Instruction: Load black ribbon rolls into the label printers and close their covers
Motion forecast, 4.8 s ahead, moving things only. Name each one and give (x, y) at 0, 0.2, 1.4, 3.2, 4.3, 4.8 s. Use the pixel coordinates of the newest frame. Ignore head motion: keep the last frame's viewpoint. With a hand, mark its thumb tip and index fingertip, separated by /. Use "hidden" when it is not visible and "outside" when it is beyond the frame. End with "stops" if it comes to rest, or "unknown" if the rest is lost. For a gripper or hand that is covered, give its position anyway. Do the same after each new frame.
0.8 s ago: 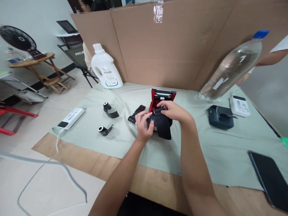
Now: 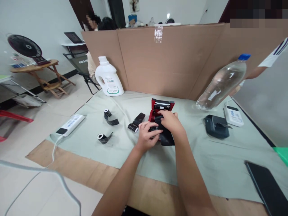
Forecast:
red and black label printer: (160, 117) (160, 117) (160, 117) (159, 124) (111, 98) (112, 99)
left hand: (157, 132)/(162, 131) (155, 129)/(160, 128) (153, 129)/(155, 128) (151, 120)/(151, 113) (104, 95)/(103, 97) (96, 106)/(96, 101)
right hand: (163, 118)/(157, 114) (163, 118)/(157, 115) (163, 117)/(157, 113) (168, 122)/(169, 113) (112, 105)/(119, 93) (155, 114)/(160, 104)

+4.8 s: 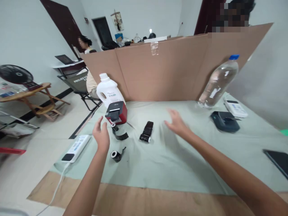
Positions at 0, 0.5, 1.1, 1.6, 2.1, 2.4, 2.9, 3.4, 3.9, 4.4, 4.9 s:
small dark blue label printer: (225, 122) (200, 126) (170, 130) (170, 132) (171, 134) (172, 134) (172, 134) (172, 134) (173, 135) stops
black ribbon roll with long flat tail: (146, 133) (150, 130) (136, 138) stops
left hand: (106, 123)/(105, 117) (151, 136)/(148, 127) (160, 136)/(160, 127) (159, 136)/(164, 128) (158, 138)/(165, 131) (156, 140)/(165, 131) (157, 139)/(166, 132) (157, 140)/(166, 132) (157, 140)/(165, 131) (157, 140)/(165, 131) (166, 136)/(165, 128)

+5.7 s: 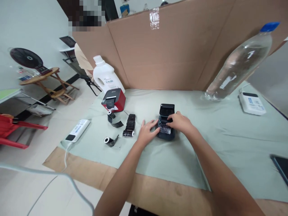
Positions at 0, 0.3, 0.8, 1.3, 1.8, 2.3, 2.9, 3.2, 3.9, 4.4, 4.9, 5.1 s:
black ribbon roll with short glossy tail: (109, 142) (109, 142) (109, 142) (109, 142) (108, 140) (131, 125) (163, 124) (161, 125) (166, 126) (165, 124) hidden hidden
thin black ribbon roll: (165, 124) (170, 115) (141, 105) (134, 104) stops
left hand: (159, 129)/(160, 120) (160, 128)/(160, 121) (161, 128)/(160, 122) (159, 130)/(161, 125) (162, 129)/(161, 120) (156, 126)/(158, 121) (154, 130)/(156, 122) (156, 131)/(155, 124) (159, 133)/(165, 132) (160, 133)/(165, 132) (162, 138)/(164, 138) (163, 140)/(164, 140)
right hand: (167, 124)/(167, 120) (172, 112)/(172, 113) (138, 101)/(138, 97) (129, 102)/(133, 98) (104, 145)/(103, 141) (129, 128)/(138, 124) (164, 115)/(157, 111) (165, 123)/(159, 114) (168, 117)/(162, 114) (168, 117)/(163, 116) (171, 118)/(167, 118) (169, 118)/(167, 115)

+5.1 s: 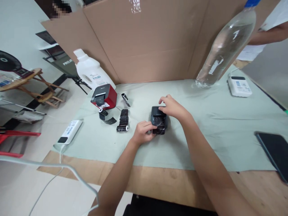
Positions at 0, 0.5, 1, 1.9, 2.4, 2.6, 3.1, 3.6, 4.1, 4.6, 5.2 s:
red and black label printer: (104, 97) (104, 97) (104, 97) (104, 97) (104, 96) (103, 97) (143, 98) (151, 108) (150, 108) (151, 106) (148, 105)
small dark blue label printer: (159, 119) (159, 119) (165, 117) (220, 100) stops
left hand: (156, 130)/(157, 130) (146, 124)/(152, 120) (143, 121)/(145, 117) (101, 108)/(105, 105) (97, 97)/(99, 98) (90, 95)/(94, 95) (131, 104)/(131, 94) (139, 111)/(139, 102) (133, 116)/(139, 109) (137, 113)/(142, 110) (137, 114)/(142, 110)
right hand: (161, 108)/(159, 106) (160, 112)/(160, 108) (160, 117)/(166, 104) (154, 104)/(154, 93) (108, 105)/(110, 93) (107, 104)/(109, 91) (148, 114)/(157, 97) (154, 119)/(160, 106) (152, 120)/(162, 104) (152, 120)/(161, 104) (154, 100)/(149, 100)

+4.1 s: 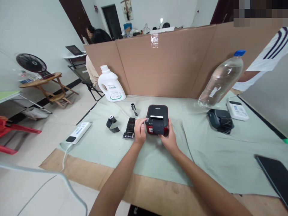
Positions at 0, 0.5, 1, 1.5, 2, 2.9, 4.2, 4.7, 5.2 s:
matte black ribbon roll: hidden (157, 119) (156, 116) (156, 114) (148, 111) (114, 106) (118, 112) stops
black ribbon roll with curled tail: (112, 122) (112, 122) (112, 122) (112, 122) (112, 122) (112, 122) (114, 129) (124, 131) (149, 122)
left hand: (142, 125)/(147, 120) (146, 123)/(150, 121) (146, 123)/(150, 120) (145, 124)/(150, 120) (145, 124)/(150, 121) (151, 123)/(152, 120) (146, 123)/(150, 120) unknown
right hand: (157, 131)/(168, 118) (158, 131)/(167, 118) (161, 113)/(156, 113) (157, 114)/(155, 114) (148, 116)/(147, 108) (116, 108)/(115, 104) (112, 124)/(113, 123) (123, 119)/(124, 126) (149, 118)/(147, 115)

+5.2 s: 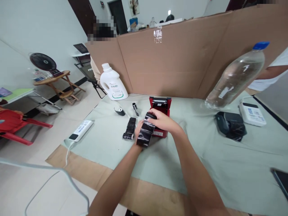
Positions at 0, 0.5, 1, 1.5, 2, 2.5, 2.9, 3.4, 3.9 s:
red and black label printer: (160, 114) (160, 114) (158, 119) (158, 120) (158, 122) stops
black ribbon roll with curled tail: (148, 124) (156, 121) (157, 122) hidden hidden hidden hidden hidden hidden
left hand: (152, 125)/(150, 120) (152, 131)/(155, 127) (151, 131)/(156, 126) (152, 132)/(154, 124) (150, 123)/(150, 116) (149, 122)/(149, 116) (150, 123)/(148, 115) (151, 122)/(150, 113) (151, 121)/(150, 113)
right hand: (149, 119)/(147, 116) (157, 114)/(155, 115) (163, 101)/(160, 103) (164, 114)/(164, 105) (162, 115)/(165, 109) (166, 118)/(165, 113) (166, 118)/(167, 111) (170, 125)/(168, 116) (164, 127)/(166, 116)

